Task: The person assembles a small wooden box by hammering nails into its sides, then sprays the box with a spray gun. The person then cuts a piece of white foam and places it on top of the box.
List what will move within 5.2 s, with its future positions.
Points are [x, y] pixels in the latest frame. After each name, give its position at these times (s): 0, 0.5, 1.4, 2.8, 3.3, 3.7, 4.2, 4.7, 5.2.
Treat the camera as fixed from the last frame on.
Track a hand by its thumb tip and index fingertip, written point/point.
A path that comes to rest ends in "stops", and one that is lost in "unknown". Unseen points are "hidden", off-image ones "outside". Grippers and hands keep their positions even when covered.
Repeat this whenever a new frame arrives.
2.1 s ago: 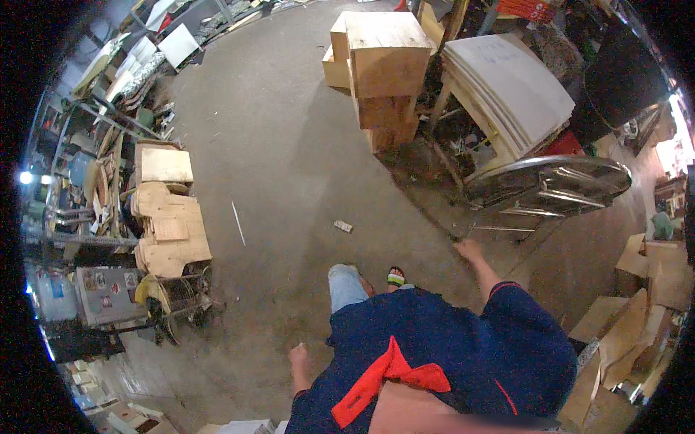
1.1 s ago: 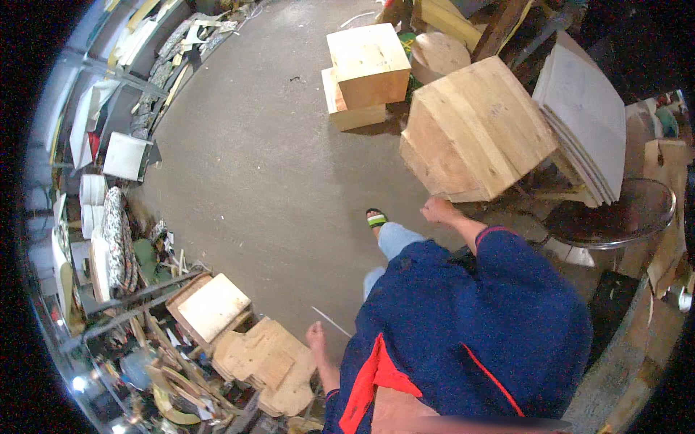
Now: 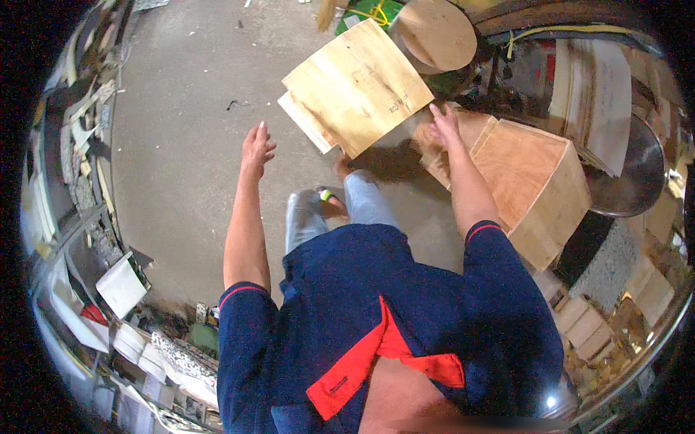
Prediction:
small wooden box: [357, 89] [350, 91] [133, 12] hidden outside outside outside outside outside
speckled foam square: [150, 3] [150, 3] [150, 3] [150, 3] [150, 3] [150, 3] [162, 5] outside [190, 0]
left hand: [263, 124]/[260, 128] [292, 79]/[296, 90] [107, 38]/[107, 47] outside outside outside outside outside outside
right hand: [430, 104]/[445, 105] [423, 87]/[418, 98] outside unknown

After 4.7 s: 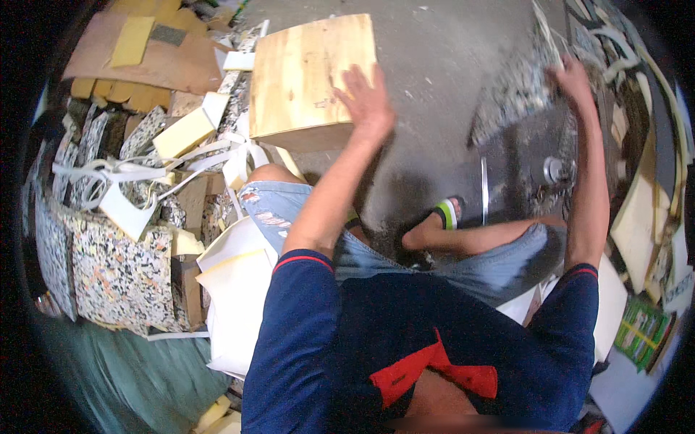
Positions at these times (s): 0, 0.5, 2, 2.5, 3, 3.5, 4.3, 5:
small wooden box: [314, 81] [296, 84] [352, 65] [417, 51] [416, 58] stops
speckled foam square: [515, 87] [442, 57] [462, 97] stops
left hand: [384, 103]/[370, 65] [268, 88]/[250, 65] [288, 66]/[268, 57] [343, 54]/[311, 39] [449, 214]/[460, 198] [285, 172]/[291, 161] [291, 246]/[272, 234] [326, 295]/[312, 299]
right hand: [546, 68]/[553, 57] [493, 91]/[499, 82] [405, 46]/[404, 61] [439, 106]/[455, 99] [410, 198]/[421, 186] [397, 217]/[409, 199] [399, 275]/[415, 256] [468, 305]/[497, 303]

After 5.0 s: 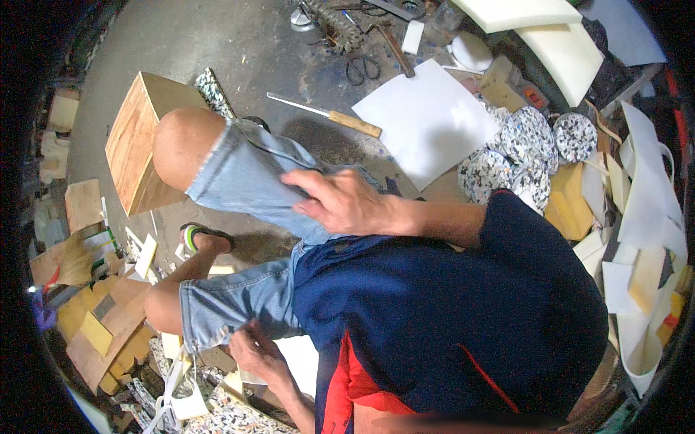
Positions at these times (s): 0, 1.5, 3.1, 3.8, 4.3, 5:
thin white foam sheet: [426, 122] [438, 119] [525, 181] [525, 181] hidden hidden
wooden sanding paddle: hidden hidden hidden [481, 33] [176, 112] [160, 76]
left hand: [252, 322]/[252, 333] [161, 238]/[159, 244] [130, 186]/[125, 182] [123, 133]/[117, 137] [136, 122]/[129, 125] [137, 125]/[129, 126]
right hand: [292, 204]/[281, 170] [374, 95]/[383, 87] [438, 98]/[444, 95] [482, 53]/[475, 59] [195, 118]/[180, 96] [170, 84]/[169, 67]

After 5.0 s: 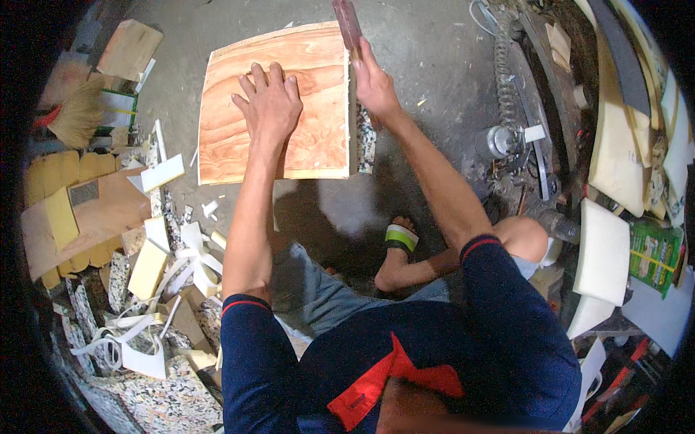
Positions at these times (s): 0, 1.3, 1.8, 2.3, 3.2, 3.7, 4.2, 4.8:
wooden sanding paddle: [355, 52] [359, 89] [358, 106] [359, 95] [374, 32] [369, 115] [366, 93] [361, 177]
right hand: [360, 77]/[369, 52] [356, 96]/[370, 66] [360, 134]/[370, 96] [365, 124]/[361, 88] [359, 28]/[360, 8] [367, 133]/[377, 104] [369, 124]/[377, 97] [359, 198]/[371, 163]

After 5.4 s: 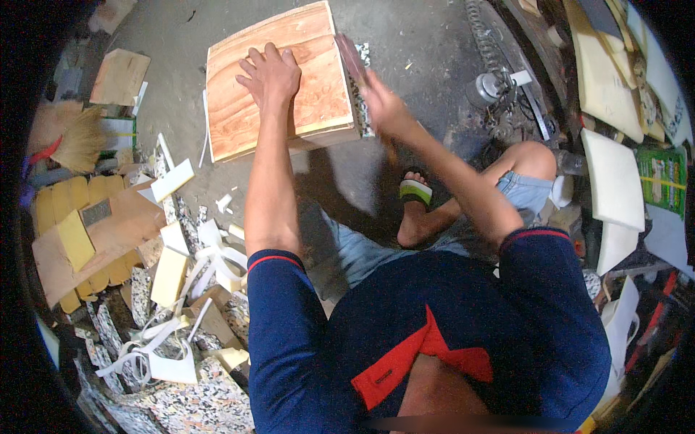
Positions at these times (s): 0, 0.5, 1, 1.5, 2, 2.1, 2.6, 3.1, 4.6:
wooden sanding paddle: [363, 85] [436, 105] stops
claw hammer: hidden [551, 165] [525, 124] [479, 71] [407, 14] [367, 6] outside [353, 36] [373, 107]
left hand: [284, 53]/[266, 48] [273, 51]/[253, 48] [257, 86]/[230, 88] [283, 86]/[256, 88] [287, 86]/[257, 87] stops
right hand: [362, 93]/[373, 68] [493, 120]/[497, 120] [511, 178]/[520, 169] [532, 157]/[535, 166] [442, 53]/[435, 17] [405, 37]/[389, 4] [382, 32]/[367, 2] [394, 66]/[373, 34] [419, 145]/[402, 110]

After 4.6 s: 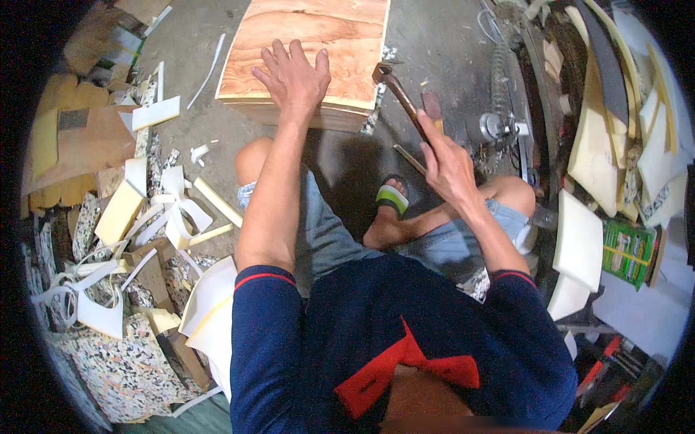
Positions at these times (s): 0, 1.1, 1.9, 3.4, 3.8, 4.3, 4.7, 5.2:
small wooden box: [306, 60] [302, 56] [308, 52] [306, 49] [306, 51] [320, 82] [307, 78] [329, 46]
claw hammer: [403, 100] [374, 71] outside outside [465, 4] [458, 123] [422, 86] [446, 57]
left hand: [322, 53]/[292, 41] [316, 54]/[303, 44] [239, 70]/[232, 83] [230, 71]/[222, 86] [231, 68]/[221, 84] [258, 94]/[257, 96] [247, 108]/[252, 107] [295, 71]/[270, 71]
right hand: [423, 151]/[423, 114] [407, 123]/[398, 84] outside [451, 6]/outside [471, 27]/[470, 9] [443, 149]/[444, 142] [407, 117]/[411, 100] [437, 83]/[455, 64]

